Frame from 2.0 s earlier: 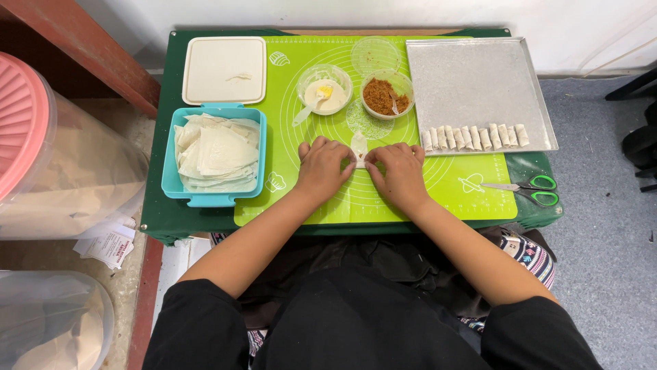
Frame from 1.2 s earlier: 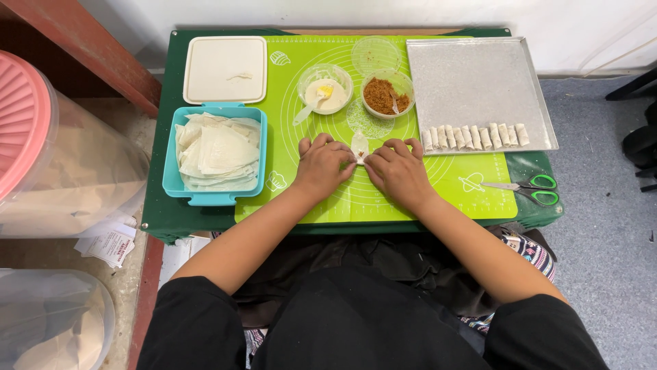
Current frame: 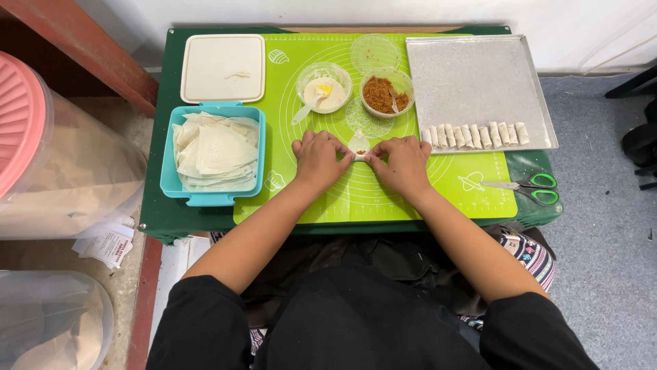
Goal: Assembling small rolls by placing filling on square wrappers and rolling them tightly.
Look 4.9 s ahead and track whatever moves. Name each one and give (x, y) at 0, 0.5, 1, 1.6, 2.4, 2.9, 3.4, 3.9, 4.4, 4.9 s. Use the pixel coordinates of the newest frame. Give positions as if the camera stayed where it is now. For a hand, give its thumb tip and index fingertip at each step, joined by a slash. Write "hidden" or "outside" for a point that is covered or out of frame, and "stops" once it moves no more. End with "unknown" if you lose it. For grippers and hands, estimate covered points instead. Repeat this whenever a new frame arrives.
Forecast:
left hand: (349, 156)/(345, 156) (351, 158)/(348, 156) (350, 160)/(349, 159) (349, 157)/(347, 155) (350, 152)/(346, 146) (350, 155)/(346, 152) (350, 152)/(348, 149) (349, 149)/(348, 148) (351, 146)/(352, 140) (353, 152)/(352, 146)
right hand: (370, 157)/(373, 158) (369, 158)/(370, 154) (369, 158)/(369, 156) (370, 155)/(372, 153) (368, 150)/(371, 145) (368, 154)/(371, 151) (369, 150)/(373, 149) stops

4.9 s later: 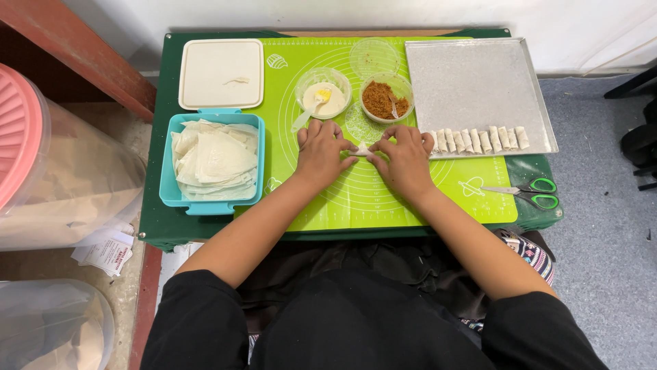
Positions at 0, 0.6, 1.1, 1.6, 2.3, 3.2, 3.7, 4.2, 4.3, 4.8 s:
left hand: (353, 159)/(352, 152) (352, 156)/(351, 153) (353, 152)/(352, 149) (353, 154)/(353, 155) (352, 156)/(353, 150) (353, 148)/(354, 143) (356, 144)/(350, 150) (352, 146)/(353, 147) stops
right hand: (371, 158)/(376, 152) (370, 154)/(374, 150) (369, 155)/(372, 151) (368, 152)/(372, 149) (368, 149)/(372, 148) (370, 146)/(368, 143) (369, 148)/(366, 143) (369, 147)/(365, 143) (370, 146)/(366, 142) (370, 144)/(373, 142)

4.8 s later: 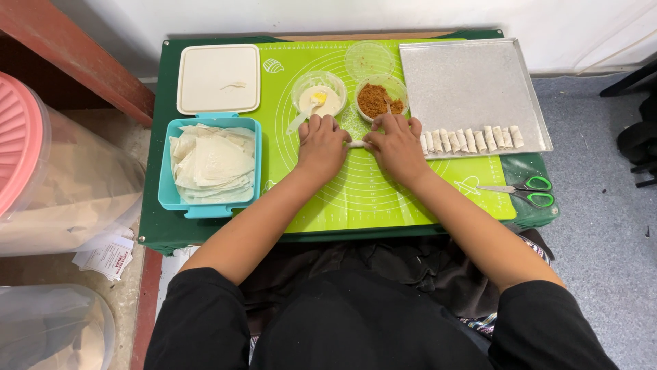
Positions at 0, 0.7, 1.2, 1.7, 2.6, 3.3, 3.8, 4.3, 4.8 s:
small white filled spring roll: (356, 144) (365, 147) (376, 143) (392, 127) (391, 128) (474, 112) (532, 122) (531, 131) (533, 130)
left hand: (346, 149)/(347, 144) (353, 152)/(351, 147) (370, 149)/(363, 142) (383, 132)/(383, 136) (392, 136)/(384, 131) (426, 147)/(417, 121) (432, 173)/(426, 133) stops
right hand: (365, 145)/(369, 143) (375, 146)/(376, 145) (386, 146)/(388, 145) (403, 133)/(404, 127) (399, 135)/(401, 125) (479, 119)/(478, 120) (536, 123)/(542, 132) (531, 133)/(537, 142) (539, 134)/(543, 134)

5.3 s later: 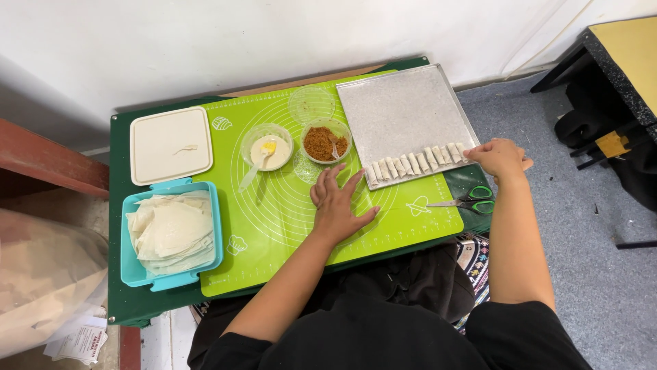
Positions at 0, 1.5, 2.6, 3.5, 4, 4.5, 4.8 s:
left hand: (377, 211)/(361, 174) (373, 209)/(368, 183) (374, 211)/(368, 182) (364, 193)/(354, 186) (272, 220)/(279, 234) (220, 265)/(215, 268) (191, 273)/(181, 275)
right hand: (468, 154)/(471, 153) (469, 156)/(474, 156) (472, 155)/(474, 153) (454, 142)/(470, 145) (347, 197)/(342, 209) (291, 197)/(296, 198) (254, 198)/(256, 197)

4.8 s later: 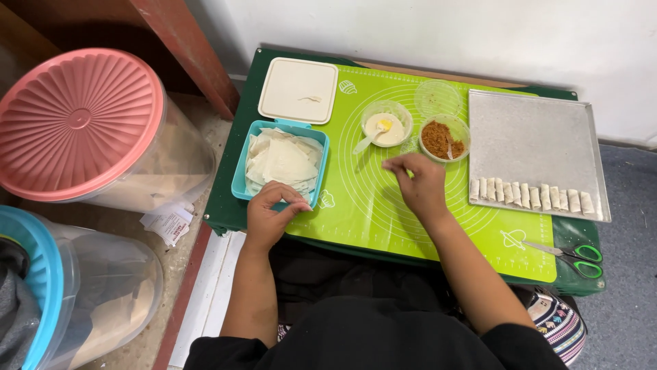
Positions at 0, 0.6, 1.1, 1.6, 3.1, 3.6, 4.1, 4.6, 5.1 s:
triangular white pastry wrapper: (286, 162) (286, 162) (286, 162) (286, 166) (405, 183) (403, 195) (400, 194) (400, 200) (400, 200)
left hand: (312, 205)/(302, 204) (280, 183)/(274, 171) (274, 160)/(274, 162) (271, 173)/(269, 160) (407, 202)/(403, 160) (401, 198)/(391, 169) (397, 204)/(388, 175) (421, 182)/(420, 174) (436, 152)/(433, 162)
right hand: (383, 163)/(385, 163) (320, 94)/(313, 90) (324, 93)/(316, 88) (295, 178)/(291, 163) (432, 183)/(438, 160) (432, 196)/(439, 177) (428, 196)/(439, 178) (456, 166)/(465, 153) (455, 166)/(456, 155)

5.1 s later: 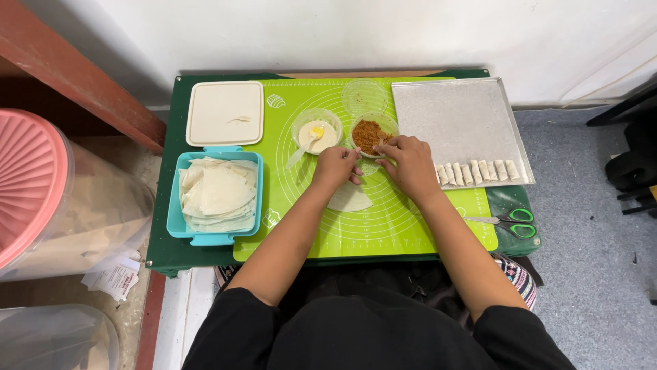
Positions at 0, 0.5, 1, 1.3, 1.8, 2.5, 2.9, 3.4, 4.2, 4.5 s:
thin white wrapper scrap: hidden hidden hidden hidden (322, 170) (231, 101) (233, 112) (242, 120) stops
left hand: (360, 151)/(361, 161) (362, 148)/(363, 159) (362, 148)/(362, 158) (357, 156)/(356, 165) (316, 182)/(321, 188) (302, 190)/(307, 194) (298, 188)/(304, 192) (301, 188)/(306, 190) (358, 158)/(358, 163) (361, 152)/(361, 159)
right hand: (381, 161)/(380, 150) (386, 158)/(382, 157) (386, 153)/(394, 152) (369, 158)/(378, 156) (321, 169)/(333, 162) (243, 106)/(228, 101) (236, 105)/(231, 104) (253, 115)/(228, 88) (380, 162)/(381, 155) (389, 149)/(392, 147)

